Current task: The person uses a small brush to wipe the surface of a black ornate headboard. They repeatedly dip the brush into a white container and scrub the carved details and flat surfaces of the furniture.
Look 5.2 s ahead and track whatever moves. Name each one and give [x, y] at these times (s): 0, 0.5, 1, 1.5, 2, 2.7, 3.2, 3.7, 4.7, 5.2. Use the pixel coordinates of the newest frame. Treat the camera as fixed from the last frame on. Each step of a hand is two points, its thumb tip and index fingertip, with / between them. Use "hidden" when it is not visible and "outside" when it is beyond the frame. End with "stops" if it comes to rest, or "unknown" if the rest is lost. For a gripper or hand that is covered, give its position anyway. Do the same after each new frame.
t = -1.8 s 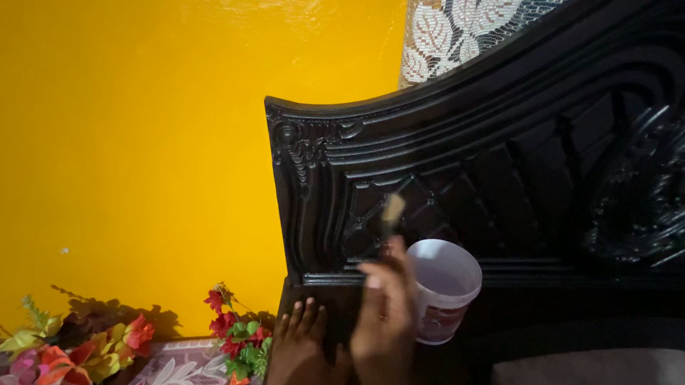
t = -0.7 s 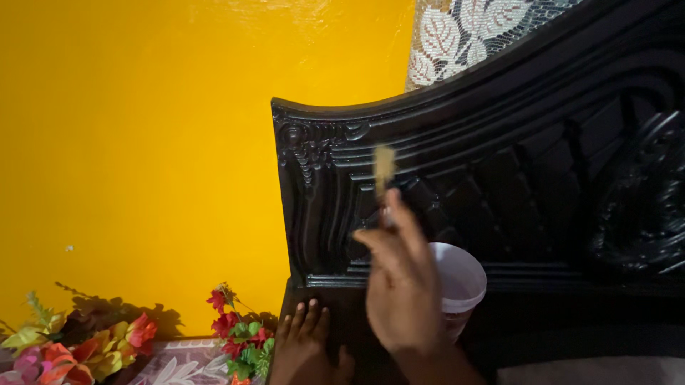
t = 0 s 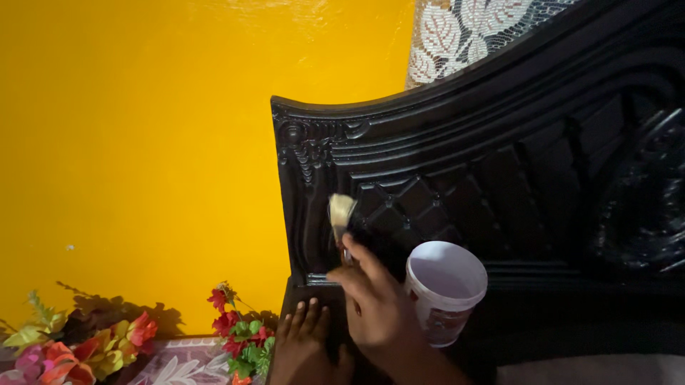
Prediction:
small paintbrush with red-brown handle: [341, 237] [340, 262] [320, 246] [313, 239] [302, 229] [307, 281] [307, 294] [311, 259] [300, 236] [288, 234]
left hand: [342, 348]/[323, 303] [315, 285]/[326, 301] [318, 263]/[315, 257] [298, 270]/[308, 228] [287, 264]/[297, 223] [310, 298]/[314, 279] [314, 304]/[313, 295] [315, 277]/[317, 254] [301, 259]/[301, 237] [292, 262]/[290, 239]
right hand: [345, 286]/[335, 273] [343, 295]/[338, 272] [330, 345]/[332, 299] outside/[331, 336] outside/[330, 331] outside/[331, 335] outside/[332, 332] outside/[333, 331] outside/[334, 331] outside/[335, 336]

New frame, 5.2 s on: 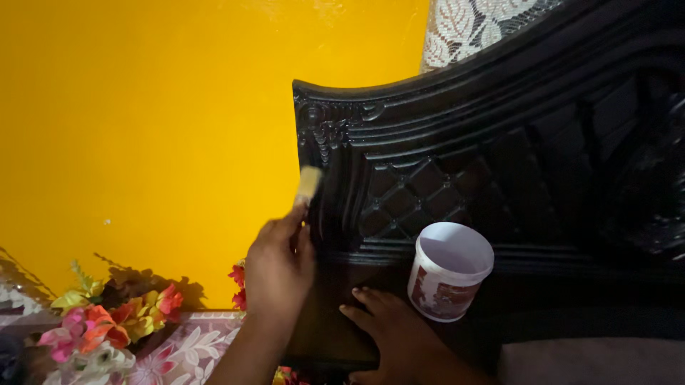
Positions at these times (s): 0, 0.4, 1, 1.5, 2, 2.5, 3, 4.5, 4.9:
small paintbrush with red-brown handle: [301, 205] [306, 268] [311, 269] [351, 278] [293, 264] [300, 271] [305, 263] [447, 230] [445, 236]
left hand: [304, 232]/[303, 211] [312, 277]/[312, 268] [314, 280]/[316, 269] [349, 288]/[350, 276] [303, 269]/[296, 263] [301, 273]/[295, 266] [309, 269]/[307, 262] outside/[360, 331] outside/[342, 334]
right hand: [355, 382]/[344, 308] [351, 378]/[343, 305] [354, 380]/[343, 308] [352, 378]/[349, 308] [356, 378]/[344, 302] [356, 377]/[344, 303] [352, 376]/[345, 302] [438, 246]/[445, 240] [443, 256]/[443, 238]

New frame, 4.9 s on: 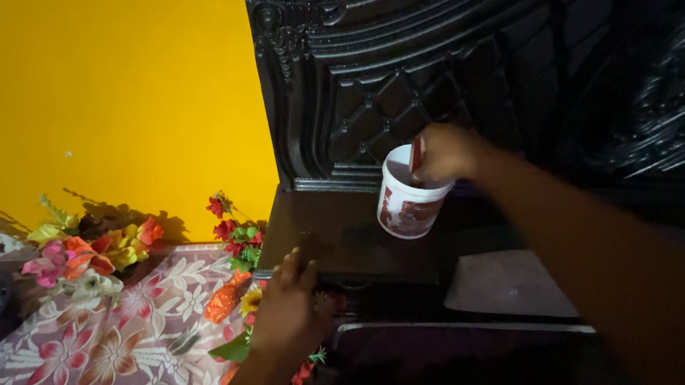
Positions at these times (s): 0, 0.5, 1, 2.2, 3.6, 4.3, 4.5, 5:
small paintbrush with red-brown handle: [416, 163] [285, 216] [289, 198] [290, 207] [286, 210] [300, 195] [281, 231] [309, 225]
left hand: [327, 302]/[314, 259] [316, 299]/[296, 263] [316, 302]/[289, 265] [303, 305]/[291, 264] [303, 308]/[295, 263] [305, 313]/[295, 265] [304, 309]/[291, 265] [303, 307]/[285, 272]
right hand: [413, 182]/[415, 165] [282, 211]/[285, 206] [284, 205]/[283, 201] [286, 211]/[291, 209] [279, 209]/[282, 205] [297, 203]/[298, 199] [285, 225]/[286, 220] [298, 227]/[303, 225]

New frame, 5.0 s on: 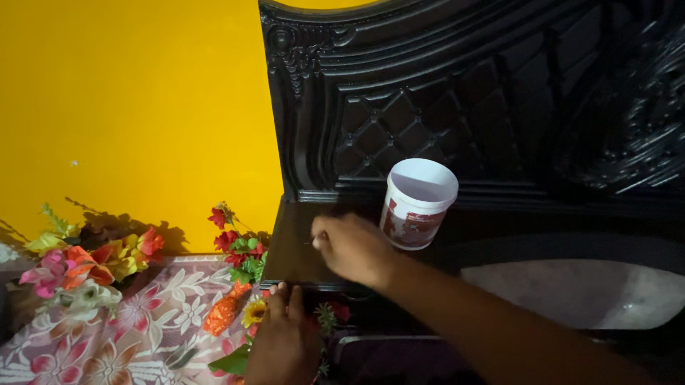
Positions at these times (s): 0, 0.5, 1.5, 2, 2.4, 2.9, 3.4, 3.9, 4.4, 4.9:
small paintbrush with red-brown handle: [320, 237] [334, 229] [337, 202] [332, 222] [338, 244] [336, 233] [324, 217] [322, 229] [336, 246] [348, 239]
left hand: [311, 319]/[293, 285] [307, 321]/[289, 282] [302, 328]/[290, 282] [302, 327]/[290, 281] [295, 332]/[291, 282] [297, 328]/[291, 283] stops
right hand: [310, 240]/[314, 238] [329, 230]/[333, 229] [334, 207]/[334, 207] [333, 223]/[331, 219] [337, 233]/[339, 233] [333, 225]/[337, 226] [317, 213]/[319, 214] [322, 225]/[328, 226] [336, 244]/[340, 242] [341, 241]/[344, 238]

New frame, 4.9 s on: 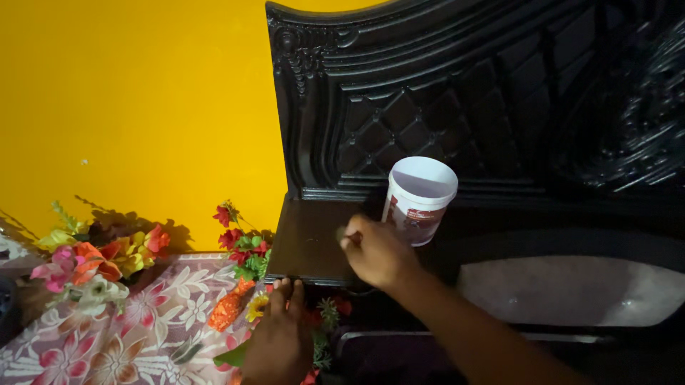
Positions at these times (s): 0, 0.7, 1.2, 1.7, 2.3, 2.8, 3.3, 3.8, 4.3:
small paintbrush with red-brown handle: [349, 236] [328, 231] [329, 221] [322, 242] [377, 243] [516, 78] [506, 98] [526, 89] [518, 79]
white plastic tub with red label: [418, 201] [418, 201] [418, 201] [418, 201] [418, 201] [418, 201] [442, 201] [406, 205] [394, 207]
left hand: [299, 322]/[293, 278] [301, 326]/[294, 280] [293, 327]/[295, 284] [295, 330]/[292, 284] [303, 320]/[292, 284] [313, 311]/[300, 278] [417, 242]/[416, 184] [387, 221]/[377, 200] [377, 233]/[357, 192]
right hand: [343, 238]/[345, 235] [329, 228]/[327, 228] [328, 221]/[329, 217] [325, 233]/[325, 233] [362, 245]/[367, 241] [492, 101]/[508, 77] [505, 112]/[508, 92] [518, 111]/[530, 90] [511, 100]/[510, 76]

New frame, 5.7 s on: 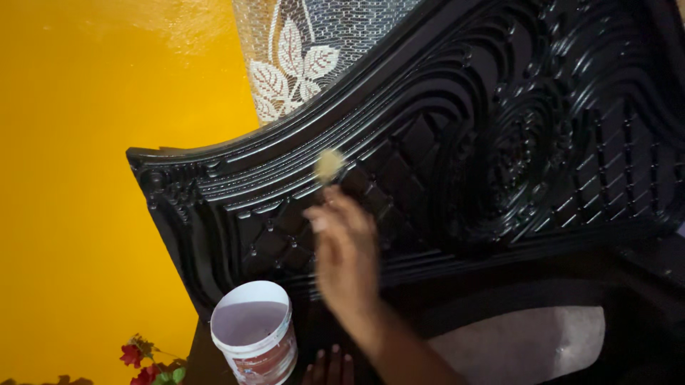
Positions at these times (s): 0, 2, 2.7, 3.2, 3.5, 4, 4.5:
small paintbrush with red-brown handle: [330, 195] [237, 195] [265, 237] [376, 202] [370, 209] [336, 203] [236, 179]
left hand: [351, 364]/[344, 356] [361, 360]/[355, 349] [355, 371]/[354, 349] [352, 381]/[356, 355] [243, 220]/[240, 171] [179, 204]/[200, 142] [168, 189]/[192, 152]
right hand: [325, 228]/[312, 210] [240, 224]/[227, 214] [277, 246]/[266, 240] [370, 222]/[362, 213] [367, 228]/[357, 219] [341, 226]/[329, 210] [249, 202]/[232, 185]

